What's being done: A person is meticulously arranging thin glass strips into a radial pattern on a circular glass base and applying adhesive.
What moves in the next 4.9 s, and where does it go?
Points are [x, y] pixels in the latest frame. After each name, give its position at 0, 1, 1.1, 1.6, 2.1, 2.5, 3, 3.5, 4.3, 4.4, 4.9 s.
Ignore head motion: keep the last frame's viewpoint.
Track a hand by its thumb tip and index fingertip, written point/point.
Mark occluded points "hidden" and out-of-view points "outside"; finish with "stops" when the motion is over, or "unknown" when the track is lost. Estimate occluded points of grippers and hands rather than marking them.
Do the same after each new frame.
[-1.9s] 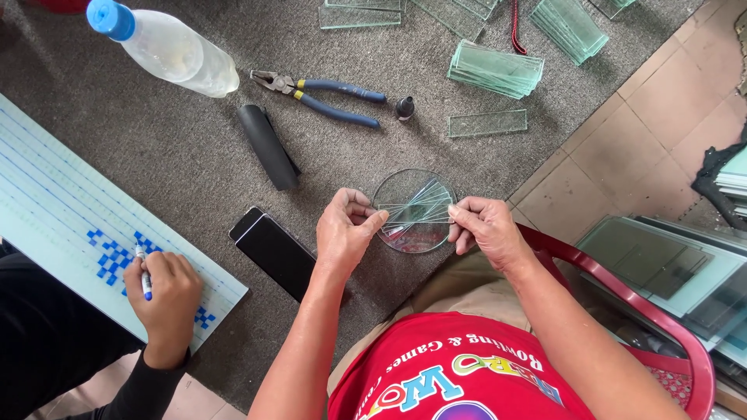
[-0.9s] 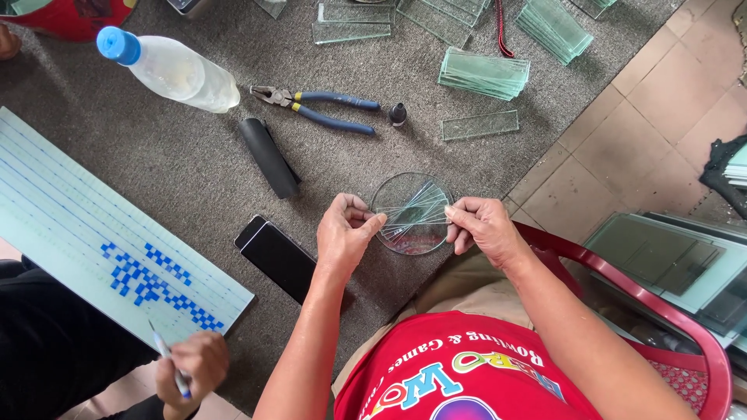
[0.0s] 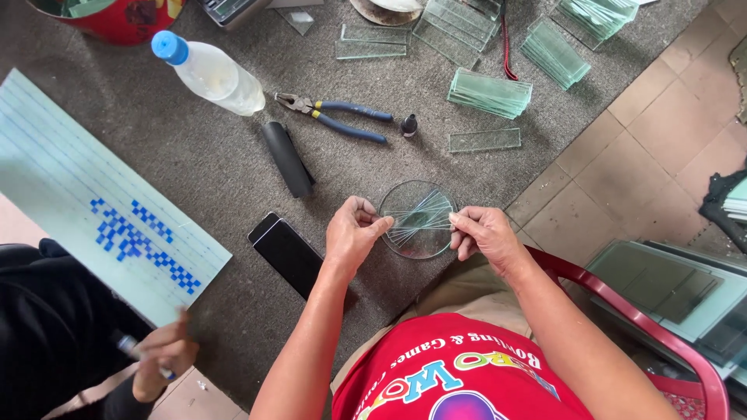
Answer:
left hand: [392, 222]/[376, 216] [391, 221]/[374, 216] [390, 219]/[373, 215] [388, 216]/[380, 213] [380, 217]/[384, 212] [384, 220]/[384, 214] [387, 222]/[385, 215] [387, 221]/[385, 215] [387, 222]/[385, 214] [387, 222]/[385, 214] [376, 214]/[378, 207]

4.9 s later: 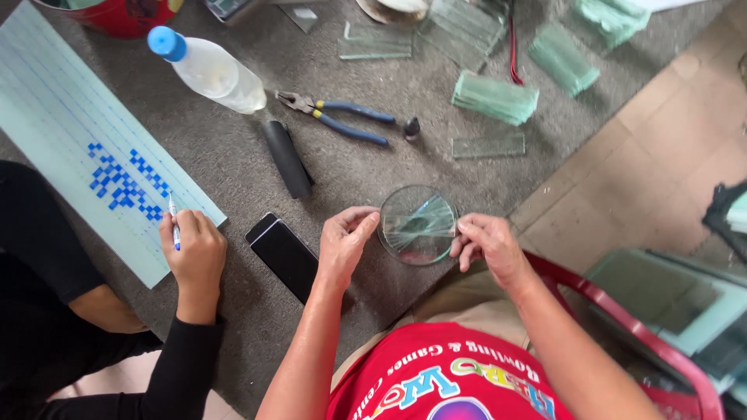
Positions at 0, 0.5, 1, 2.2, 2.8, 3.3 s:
left hand: [375, 217]/[378, 210] [366, 255]/[361, 244] [409, 252]/[371, 244] [405, 227]/[376, 225] [405, 226]/[384, 225] [405, 225]/[385, 225]
right hand: [460, 223]/[453, 231] [504, 226]/[495, 231] [481, 209]/[478, 210] [455, 237]/[447, 211] stops

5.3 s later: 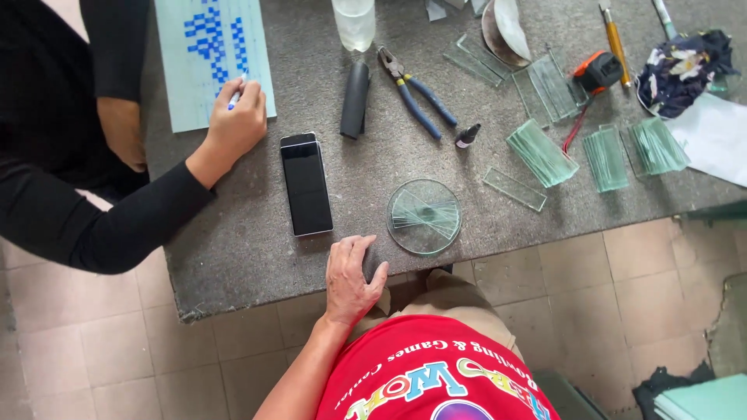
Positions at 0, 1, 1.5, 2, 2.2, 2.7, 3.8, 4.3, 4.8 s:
left hand: [384, 265]/[374, 239] [417, 257]/[387, 209] [420, 256]/[391, 208] [410, 211]/[392, 192] [413, 206]/[398, 189] [411, 205]/[401, 194] [392, 205]/[386, 195] [391, 226]/[387, 216] [401, 242]/[388, 237]

